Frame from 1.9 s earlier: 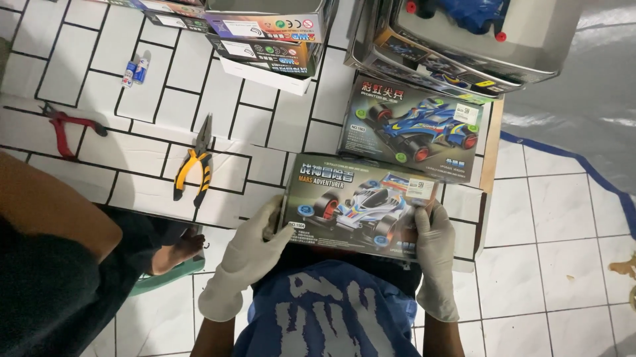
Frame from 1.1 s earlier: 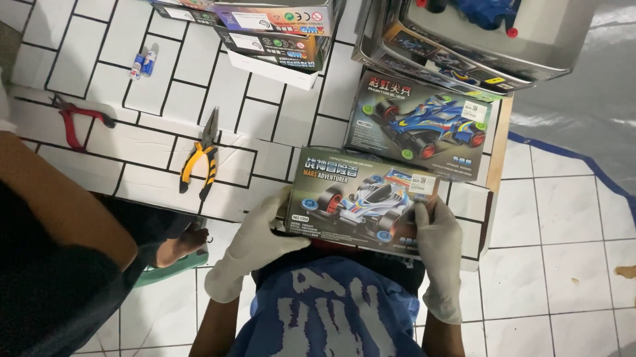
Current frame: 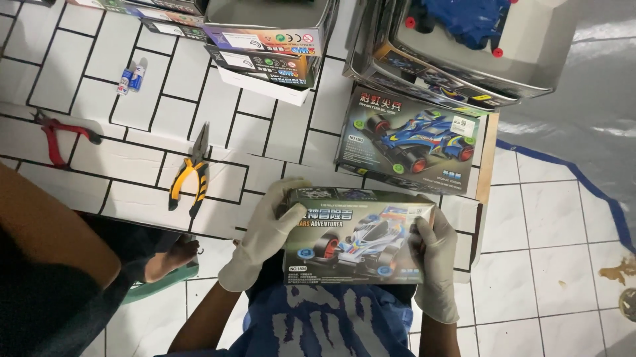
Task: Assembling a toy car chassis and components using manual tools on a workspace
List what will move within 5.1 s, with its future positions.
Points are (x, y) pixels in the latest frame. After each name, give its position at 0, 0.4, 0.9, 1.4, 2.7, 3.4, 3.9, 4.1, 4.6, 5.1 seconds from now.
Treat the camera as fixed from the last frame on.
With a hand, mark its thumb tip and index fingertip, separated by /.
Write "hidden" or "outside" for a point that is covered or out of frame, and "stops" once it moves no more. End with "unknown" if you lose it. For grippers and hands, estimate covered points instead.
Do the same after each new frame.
Mars Adventurer box: (358, 238) (362, 243) (368, 244) (371, 245) (423, 150) (420, 141) stops
open gray cardboard tray: (268, 20) (268, 20) (268, 20) (268, 20) (268, 20) (268, 20) (268, 20) outside (248, 25) (321, 248)
sticker sheet: hidden hidden hidden hidden outside outside outside outside (292, 70) (329, 196)
black toy car chassis: hidden hidden hidden hidden outside outside outside outside outside (355, 220)
blue toy car body shell: hidden hidden hidden hidden outside outside outside outside outside (361, 213)
left hand: (305, 210)/(309, 184) (290, 197)/(315, 193) (300, 200)/(320, 194) (314, 202)/(313, 186) (384, 192)/(358, 95) (376, 174)/(344, 121) (305, 59)/(252, 10) (296, 41)/(264, 45) (240, 70)/(195, 84) (243, 353)/(241, 325)
right hand: (415, 216)/(415, 211) (424, 218)/(415, 209) (431, 219)/(420, 210) (432, 217)/(421, 210) (490, 159)/(486, 150) (456, 197)/(489, 152) (531, 207)/(528, 181) (521, 217)/(518, 190) (488, 221)/(493, 199) (483, 226)/(424, 190)

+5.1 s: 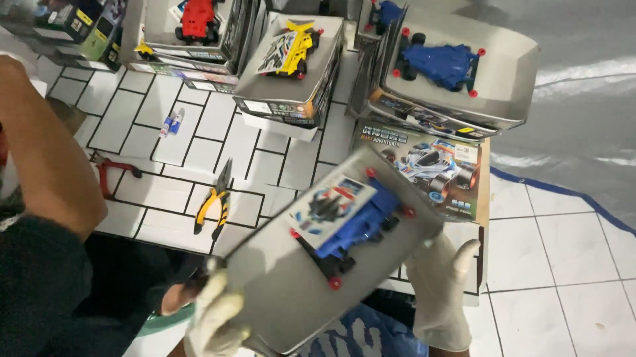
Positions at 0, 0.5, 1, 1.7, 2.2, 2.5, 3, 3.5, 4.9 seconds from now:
open gray cardboard tray: (323, 253) (365, 283) (372, 247) (354, 255) stops
sticker sheet: (329, 209) (378, 255) (377, 225) (359, 232) (359, 235) (399, 241) (348, 225) stops
black toy car chassis: (353, 233) (383, 290) (377, 253) (354, 265) (355, 263) (362, 263) (311, 265) (357, 249) (348, 256)
blue toy car body shell: (358, 226) (383, 286) (377, 250) (357, 264) (356, 259) (362, 258) (313, 262) (356, 252) (344, 268)
small red roller: hidden hidden hidden hidden hidden hidden hidden (403, 233) (383, 244)
left hand: outside/(252, 332) (290, 296)/(293, 239) (350, 274)/(326, 217) (327, 280)/(316, 229) (343, 276)/(347, 216) (353, 277)/(354, 224) (298, 290)/(299, 242) (321, 261)/(304, 197) (327, 275)/(328, 256)
right hand: (468, 239)/(417, 211) (436, 326)/(435, 300) (424, 282)/(436, 266) (384, 256)/(384, 254) (380, 246)/(381, 248) (430, 267)/(430, 267) (371, 262)/(370, 259) (390, 265)/(390, 260) (384, 248)/(379, 264)

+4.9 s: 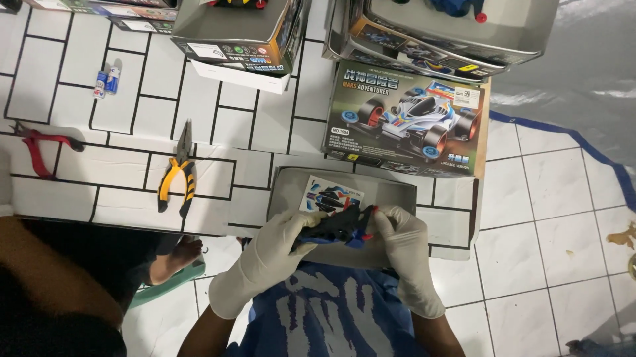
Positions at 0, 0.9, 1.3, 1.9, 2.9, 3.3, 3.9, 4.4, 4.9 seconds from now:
black toy car chassis: (336, 224) (337, 215) (337, 212) (337, 214) (334, 213) (327, 206) (314, 203) (334, 219) (321, 201)
blue toy car body shell: (333, 238) (332, 231) (329, 230) (331, 234) (327, 228) (325, 218) (315, 204) (346, 225) (326, 202)
small red roller: (369, 237) (372, 227) (374, 221) (373, 219) (367, 219) (365, 218) stops
left hand: (315, 244)/(314, 223) (310, 238)/(314, 215) (310, 235)/(317, 215) (296, 233)/(316, 217) (302, 232)/(308, 215) (307, 228)/(304, 212) (319, 223)/(303, 197) (342, 245)/(321, 245) (334, 228)/(315, 213)
right hand: (376, 212)/(371, 229) (379, 217)/(375, 242) (369, 225)/(367, 236) (371, 223)/(370, 233) (368, 227)/(370, 216) (370, 228)/(370, 221) (333, 236)/(336, 246) (348, 233)/(357, 250) (359, 230)/(357, 225)

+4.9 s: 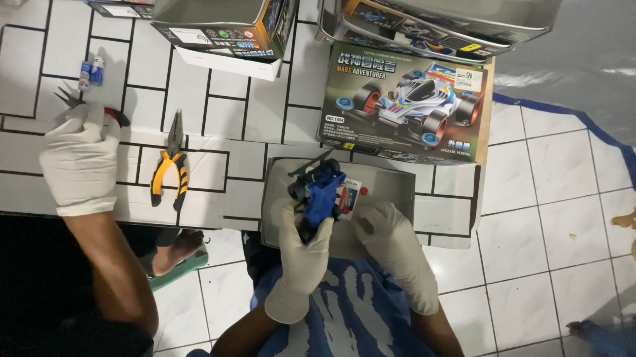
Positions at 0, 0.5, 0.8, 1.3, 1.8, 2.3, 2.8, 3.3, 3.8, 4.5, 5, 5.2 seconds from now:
black toy car chassis: (317, 193) (313, 192) (307, 196) (319, 201) (289, 210) (309, 216) (307, 213) (311, 208) (289, 199) (331, 219) (338, 220) (341, 223)
blue toy car body shell: (322, 194) (318, 196) (308, 198) (322, 203) (294, 217) (317, 221) (314, 217) (314, 213) (289, 200) hidden hidden hidden
small red roller: hidden hidden (318, 247) (330, 248) (325, 241) hidden hidden hidden (344, 222) stops
left hand: (331, 220)/(312, 205) (328, 217)/(316, 195) (309, 231)/(296, 226) (325, 229)/(314, 214) (307, 227)/(299, 199) (306, 214)/(305, 192) (291, 210)/(298, 192) (278, 203)/(288, 188) (286, 195)/(289, 182) (346, 216)/(329, 183) (342, 215)/(331, 182) (321, 224)/(338, 187)
right hand: (357, 222)/(356, 216) (345, 211)/(346, 209) (357, 219)/(357, 220) (353, 228)/(361, 208) (367, 204)/(361, 207) (331, 223)/(337, 239) (345, 223)/(347, 226) (338, 223)/(339, 217) (348, 219)/(346, 211) (333, 225)/(346, 217) (350, 230)/(359, 229) (355, 238)/(366, 233)

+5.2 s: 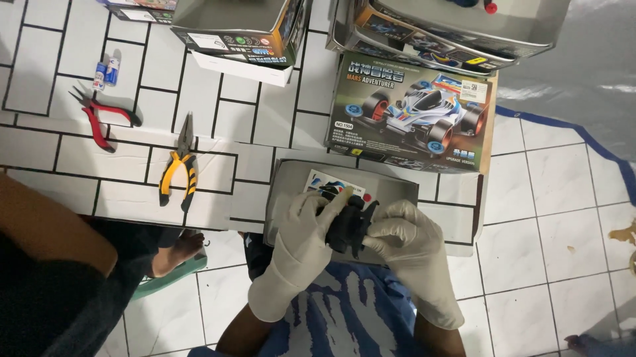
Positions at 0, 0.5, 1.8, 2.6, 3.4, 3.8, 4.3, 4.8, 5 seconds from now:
black toy car chassis: (349, 225) (336, 221) (253, 197) (242, 183) stops
blue toy car body shell: hidden (353, 232) (386, 205) (364, 225) (374, 235) (352, 261) (350, 273) (295, 266) (337, 227)
small blue plastic spoiler: hidden hidden hidden hidden (381, 236) (374, 270) (372, 284) (424, 250) (406, 238)
left hand: (327, 226)/(345, 190) (340, 230)/(342, 189) (257, 180)/(253, 180) (304, 209)/(289, 173) (368, 264)/(345, 206) (350, 273)/(360, 232) (355, 275)/(336, 265) (297, 278)/(299, 270) (342, 232)/(351, 222)
right hand: (361, 240)/(372, 235) (369, 232)/(372, 230) (392, 195)/(412, 184) (376, 234)/(390, 215) (354, 260)/(372, 210) (342, 289)/(349, 245) (355, 298)/(355, 261) (415, 264)/(416, 231) (375, 240)/(367, 202)

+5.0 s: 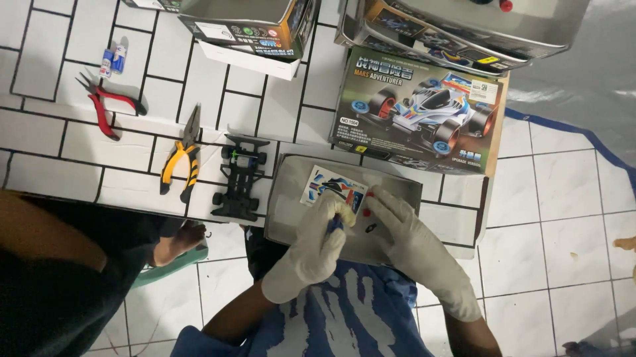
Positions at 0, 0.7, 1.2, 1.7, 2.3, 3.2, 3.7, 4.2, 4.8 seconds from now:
black toy car chassis: (240, 178) (238, 172) (223, 170) (353, 214) (338, 205) (340, 193) (339, 193) (342, 189) (341, 187)
blue toy car body shell: (335, 224) (351, 216) stops
small blue plastic spoiler: (406, 237) (350, 196) (350, 196) hidden hidden hidden hidden hidden hidden
left hand: (342, 228)/(350, 219) (258, 182)/(220, 164) (248, 175)/(235, 164) (348, 224)/(350, 216) (339, 223)/(327, 237) (337, 210)/(329, 220) (336, 199)/(326, 224) (340, 206)/(331, 211) (339, 193)/(321, 222)
right hand: (374, 239)/(368, 200) (363, 227)/(364, 218) (369, 227)/(367, 213) (362, 243)/(361, 230) (347, 239)/(346, 235) (340, 225)/(340, 218) (342, 231)/(343, 226) (367, 216)/(351, 211) (344, 221)/(347, 219)

